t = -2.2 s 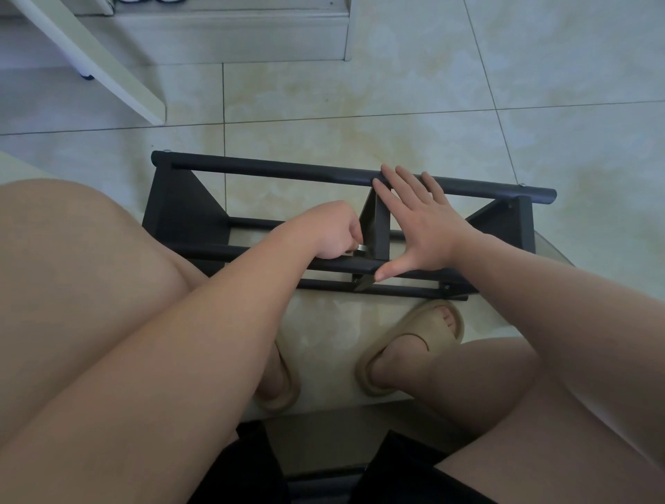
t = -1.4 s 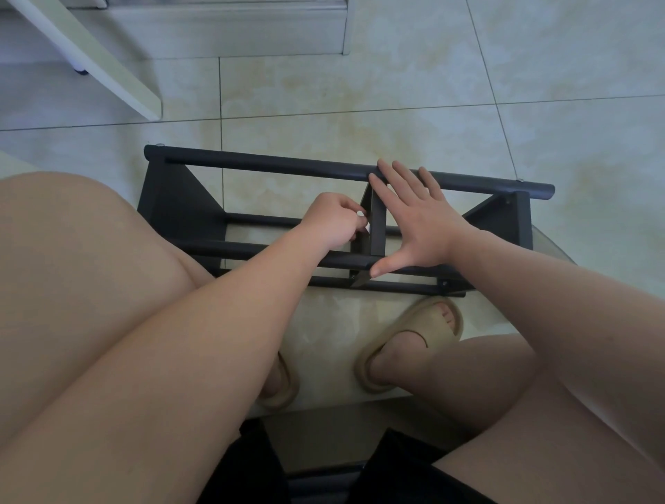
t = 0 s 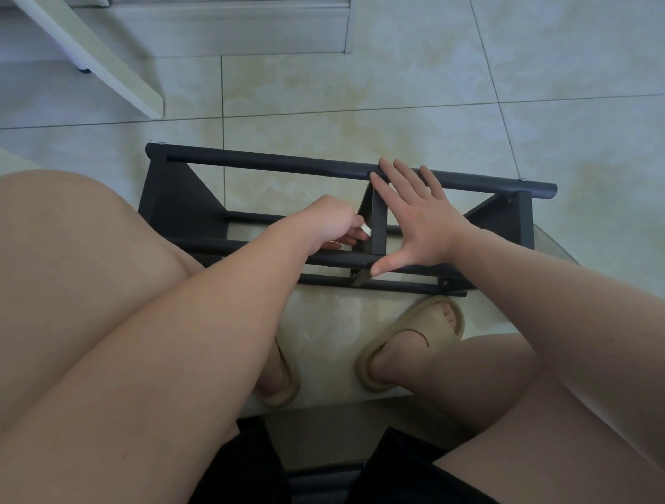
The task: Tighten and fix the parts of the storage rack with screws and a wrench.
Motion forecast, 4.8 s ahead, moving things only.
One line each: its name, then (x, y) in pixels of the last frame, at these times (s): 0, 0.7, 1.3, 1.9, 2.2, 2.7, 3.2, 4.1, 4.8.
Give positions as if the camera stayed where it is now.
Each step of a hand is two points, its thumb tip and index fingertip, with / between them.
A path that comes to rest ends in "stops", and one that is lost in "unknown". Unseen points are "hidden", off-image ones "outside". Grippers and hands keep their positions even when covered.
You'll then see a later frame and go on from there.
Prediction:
small silver wrench: (366, 230) (363, 237) (363, 244) (365, 234) (365, 228) (364, 216) (366, 223) (364, 229) (362, 236)
left hand: (358, 216)/(362, 224) (352, 236)/(358, 243) (352, 246)/(355, 250) (363, 225)/(368, 232) (365, 216)/(366, 219) (358, 205)/(360, 206) (361, 209)/(363, 212) (357, 218)/(361, 227) (352, 233)/(357, 243)

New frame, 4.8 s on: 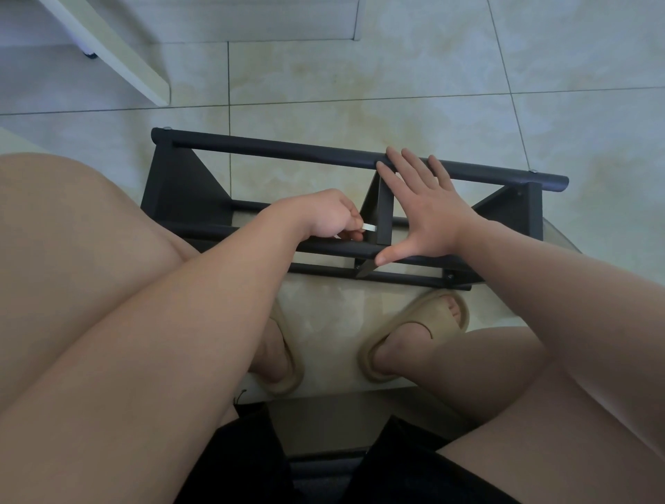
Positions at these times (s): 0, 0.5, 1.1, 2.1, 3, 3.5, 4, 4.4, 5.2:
small silver wrench: (368, 227) (368, 234) (369, 226) (371, 211) (371, 219) (369, 222) (369, 226) (368, 231) (357, 158)
left hand: (358, 223)/(363, 234) (357, 235)/(359, 241) (367, 217)/(372, 220) (367, 199)/(371, 200) (365, 207)/(370, 215) (363, 211)/(367, 222) (359, 223)/(363, 232) (357, 233)/(361, 238) (330, 148)/(328, 157)
right hand: (370, 262)/(380, 162) (370, 261)/(381, 162) (370, 260)/(381, 161) (371, 259)/(380, 161) (370, 260)/(380, 163) (370, 260)/(380, 163) (370, 261)/(380, 162) (371, 259)/(380, 162) (387, 182)/(394, 138)

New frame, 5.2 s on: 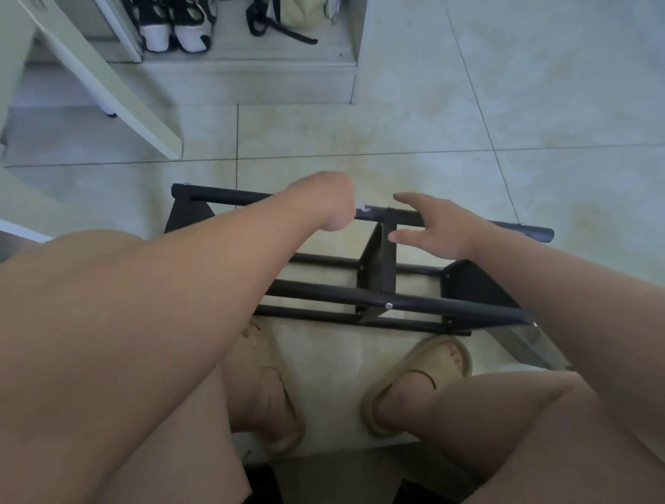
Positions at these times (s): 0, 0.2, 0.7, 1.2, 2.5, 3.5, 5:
black three-tier storage rack: (378, 268) (378, 263) (375, 222) (361, 207) (355, 225) (356, 217) (356, 218)
small silver wrench: (361, 211) (357, 193) (350, 153) (333, 207) (335, 219) (343, 269) (347, 267)
left hand: (336, 202)/(334, 210) (334, 193)/(334, 198) (326, 159)/(330, 159) (317, 214)/(319, 208) (325, 207)/(322, 213) (336, 269)/(336, 265) (345, 263)/(346, 268)
right hand: (389, 233)/(393, 192) (403, 232)/(404, 214) (405, 185)/(413, 183) (389, 239)/(387, 234) (350, 298)/(361, 232) (346, 289)/(359, 237) (347, 290)/(357, 238)

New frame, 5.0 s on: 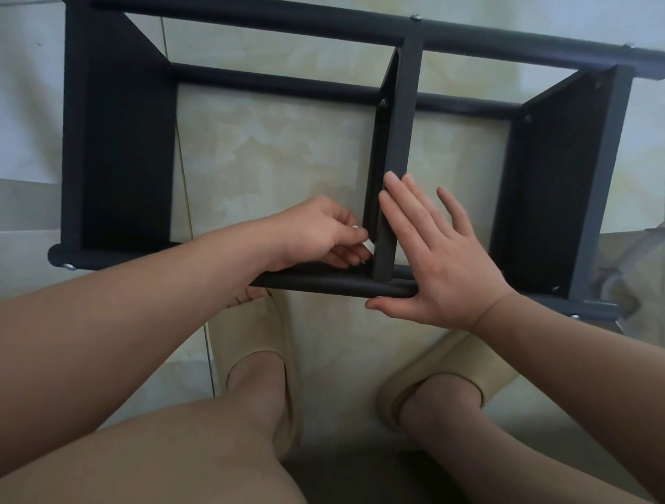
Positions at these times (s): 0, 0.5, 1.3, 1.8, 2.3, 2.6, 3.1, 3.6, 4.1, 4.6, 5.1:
small silver wrench: (367, 243) (365, 250) (362, 261) (361, 258) (367, 227) (368, 227) (367, 237) (366, 243) (365, 248) (362, 256) (363, 261)
left hand: (363, 233)/(365, 245) (357, 241)/(357, 251) (353, 265)/(347, 272) (355, 243)/(364, 243) (366, 229)/(370, 226) (366, 219)/(370, 222) (368, 227)/(369, 234) (358, 232)/(361, 244) (354, 241)/(355, 250) (352, 257)/(353, 265) (355, 264)/(353, 271)

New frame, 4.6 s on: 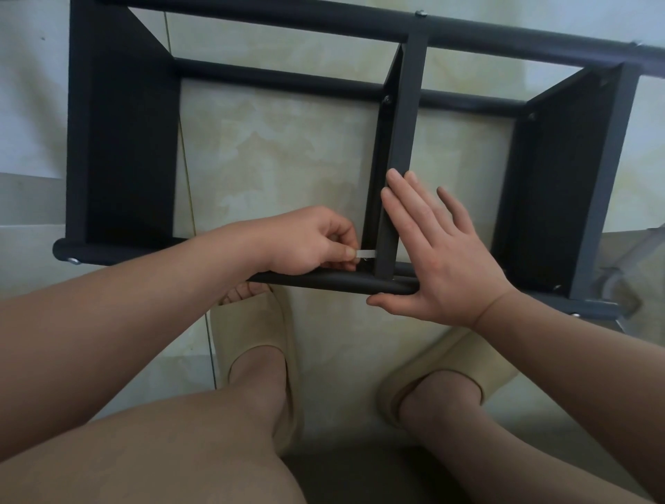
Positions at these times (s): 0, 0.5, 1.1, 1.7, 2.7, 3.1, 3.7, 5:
small silver wrench: (365, 254) (365, 259) (370, 224) (371, 221) (369, 240) (367, 246) (366, 258) (370, 213)
left hand: (354, 254)/(355, 262) (357, 261)/(355, 268) (377, 227)/(373, 231) (371, 212)/(373, 217) (360, 231)/(363, 242) (356, 241)/(362, 249) (357, 260)/(358, 267) (367, 205)/(369, 203)

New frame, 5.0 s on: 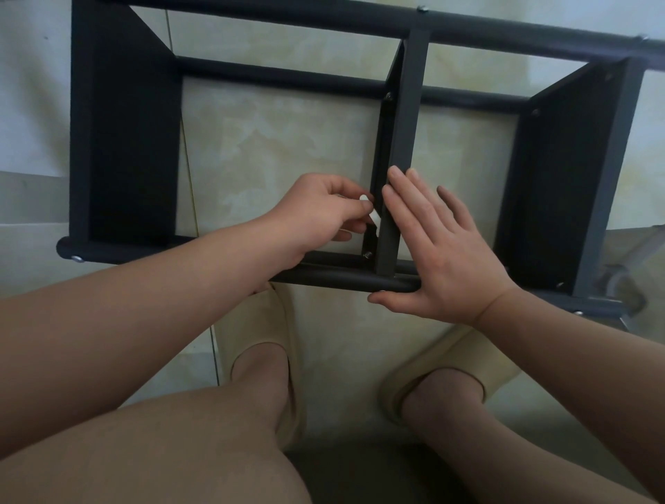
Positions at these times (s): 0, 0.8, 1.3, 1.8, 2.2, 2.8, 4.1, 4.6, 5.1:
small silver wrench: (371, 211) (373, 225) (372, 232) (368, 239) (365, 246) (366, 256) (370, 224) (372, 228) (369, 235)
left hand: (369, 203)/(371, 201) (374, 214)/(373, 218) (367, 218)/(369, 229) (356, 227)/(360, 240) (353, 241)/(357, 251) (356, 258)/(358, 265) (372, 220)/(372, 220) (375, 222)/(374, 229) (366, 225)/(369, 236)

